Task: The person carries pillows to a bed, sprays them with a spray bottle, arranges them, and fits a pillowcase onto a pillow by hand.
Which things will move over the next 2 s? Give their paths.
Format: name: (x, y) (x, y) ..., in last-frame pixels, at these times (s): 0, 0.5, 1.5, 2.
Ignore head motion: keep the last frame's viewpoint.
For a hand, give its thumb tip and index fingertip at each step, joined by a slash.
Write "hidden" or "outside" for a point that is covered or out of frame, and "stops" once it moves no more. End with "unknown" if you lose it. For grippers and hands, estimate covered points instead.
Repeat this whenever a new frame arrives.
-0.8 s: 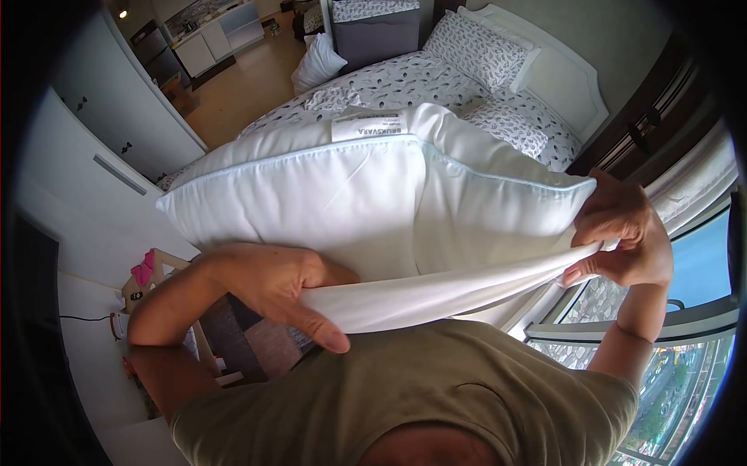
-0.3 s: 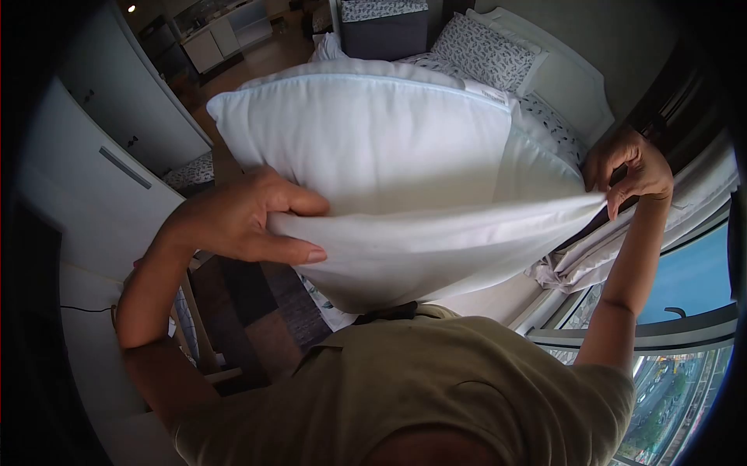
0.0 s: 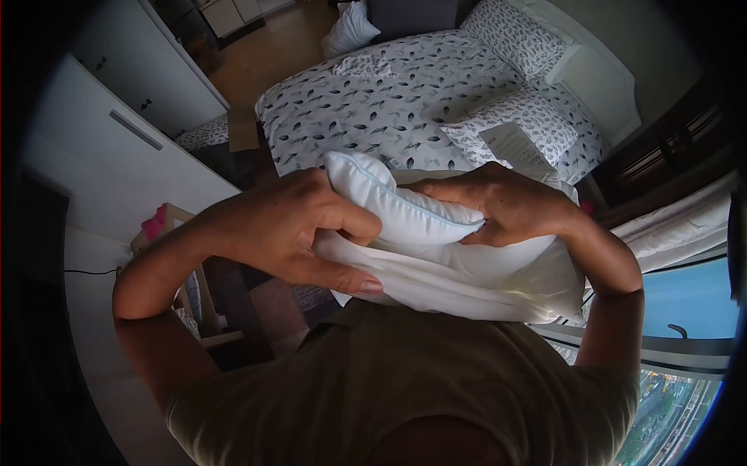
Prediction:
plain white pillowcase: (449, 280) (403, 253) (453, 265) (413, 257)
left hand: (355, 275)/(330, 249) (345, 169)/(317, 160) (440, 222)/(435, 179) (295, 204)/(310, 205)
right hand: (459, 245)/(402, 186) (435, 225)/(414, 217) (511, 177)/(521, 187) (562, 250)/(549, 222)

